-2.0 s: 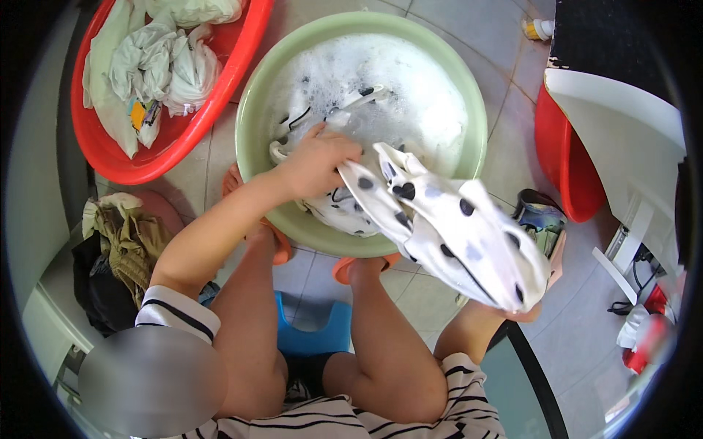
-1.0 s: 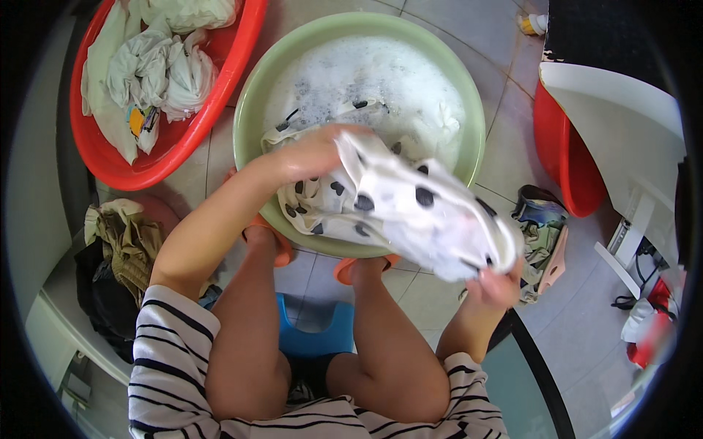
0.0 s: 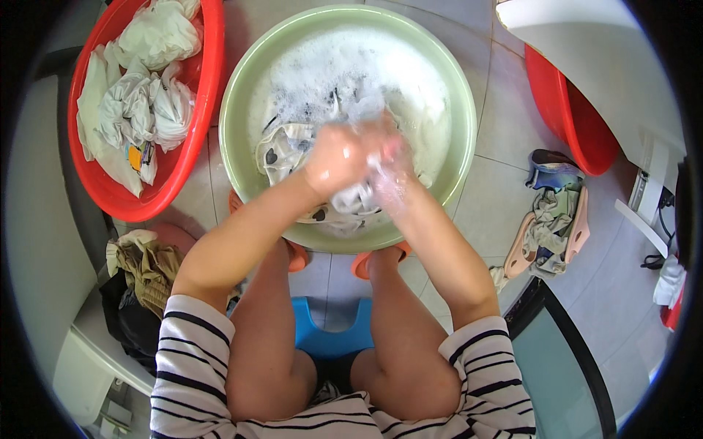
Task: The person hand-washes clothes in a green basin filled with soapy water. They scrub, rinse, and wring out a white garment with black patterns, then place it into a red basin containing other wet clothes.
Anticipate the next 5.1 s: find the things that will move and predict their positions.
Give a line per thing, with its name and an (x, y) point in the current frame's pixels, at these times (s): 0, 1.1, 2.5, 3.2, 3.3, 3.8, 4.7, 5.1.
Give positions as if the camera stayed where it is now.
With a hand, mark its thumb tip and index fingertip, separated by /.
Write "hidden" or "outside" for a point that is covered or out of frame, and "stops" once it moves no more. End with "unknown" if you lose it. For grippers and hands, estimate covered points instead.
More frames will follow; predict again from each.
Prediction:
white garment with black hearts: (335, 184) (343, 168) (346, 171) (338, 187) (348, 169) (378, 179) (311, 175) (348, 192)
left hand: (387, 152)/(382, 145) (352, 121)/(353, 103) (349, 140)/(358, 118) (381, 144)/(378, 138) (356, 105)/(353, 111) (323, 148)/(320, 114) (334, 264)/(346, 255) (331, 184)/(337, 166)
right hand: (383, 113)/(364, 110) (375, 106)/(375, 101) (379, 126)/(385, 106) (376, 119)/(354, 124) (380, 114)/(362, 124) (417, 181)/(426, 148) (363, 227)/(357, 187) (413, 305)/(446, 296)

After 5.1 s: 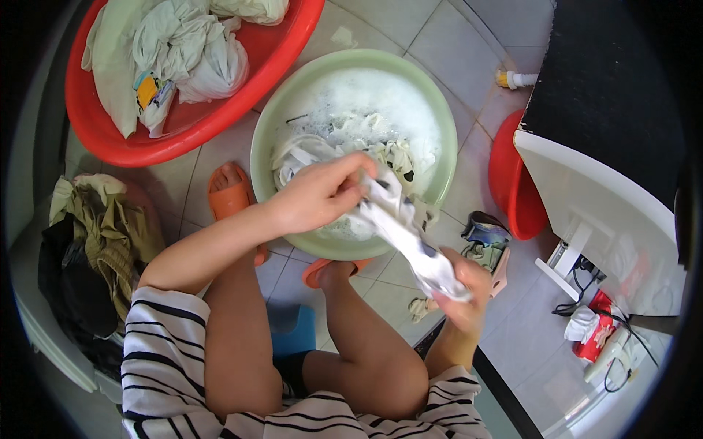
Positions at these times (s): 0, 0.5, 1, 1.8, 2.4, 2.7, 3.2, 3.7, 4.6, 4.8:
white garment with black hearts: (384, 209) (403, 213) (343, 195) (326, 162) (328, 182) (324, 164) (355, 191) (352, 192) (317, 168) (324, 166)
left hand: (359, 197)/(367, 185) (353, 191)/(365, 177) (354, 155)/(351, 150) (405, 185)/(397, 179) (331, 133)/(327, 125) (398, 204)/(401, 198) (393, 145)/(374, 151) (372, 155)/(369, 139) (401, 173)/(385, 178) (412, 182)/(397, 177)
right hand: (429, 295)/(446, 291) (489, 253)/(488, 232) (365, 156)/(380, 149) (386, 158)/(373, 150) (375, 140)/(370, 137) (399, 138)/(373, 133) (388, 153)/(368, 149) (388, 165)/(390, 153) (374, 156)/(359, 149) (394, 156)/(376, 146)

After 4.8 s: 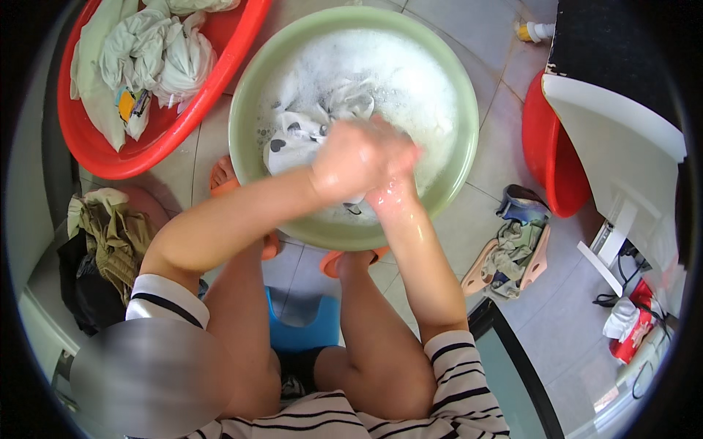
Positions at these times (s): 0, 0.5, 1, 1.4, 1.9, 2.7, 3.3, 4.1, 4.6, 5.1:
white garment with black hearts: (305, 148) (352, 166) (335, 166) (333, 172) (356, 161) (342, 185) (354, 167) (376, 157) (424, 254) (405, 207)
left hand: (411, 154)/(395, 150) (358, 126)/(361, 106) (343, 105)/(346, 90) (380, 116)/(366, 116) (366, 96)/(362, 93) (377, 147)/(382, 144) (356, 123)/(355, 111) (324, 173)/(316, 113) (363, 181)/(359, 153) (410, 304)/(436, 277)
right hand: (388, 125)/(367, 117) (397, 121)/(396, 112) (370, 106)/(369, 114) (380, 100)/(347, 113) (412, 117)/(401, 118) (380, 111)/(357, 120) (430, 123)/(420, 127) (437, 159)/(436, 141) (462, 313)/(469, 264) (440, 191)/(405, 165)

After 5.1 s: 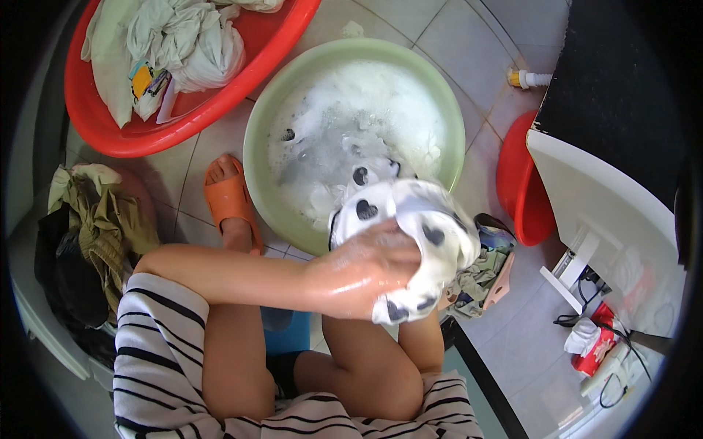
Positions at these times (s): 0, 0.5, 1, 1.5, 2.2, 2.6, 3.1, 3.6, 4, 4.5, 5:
white garment with black hearts: (406, 225) (397, 232) (372, 196) (388, 209) (387, 214) (391, 229) (419, 227) (484, 278) (490, 279) (489, 302) (507, 279)
left hand: (407, 305)/(431, 282) (390, 252)/(413, 231) (366, 141)/(386, 149) (373, 203)/(378, 183) (374, 200)/(385, 184) (395, 252)/(403, 213) (413, 185)/(426, 189) (419, 415)/(498, 206) (525, 235)/(504, 185) (516, 228)/(513, 248) (580, 239)/(525, 190)
right hand: (434, 214)/(406, 189) (424, 212)/(401, 190) (421, 206)/(382, 181) (439, 217)/(422, 195) (432, 224)/(423, 201) (426, 220)/(423, 196) (440, 242)/(457, 217) (537, 254)/(524, 229) (542, 290)/(555, 242) (510, 353)/(558, 333) (518, 330)/(570, 244)

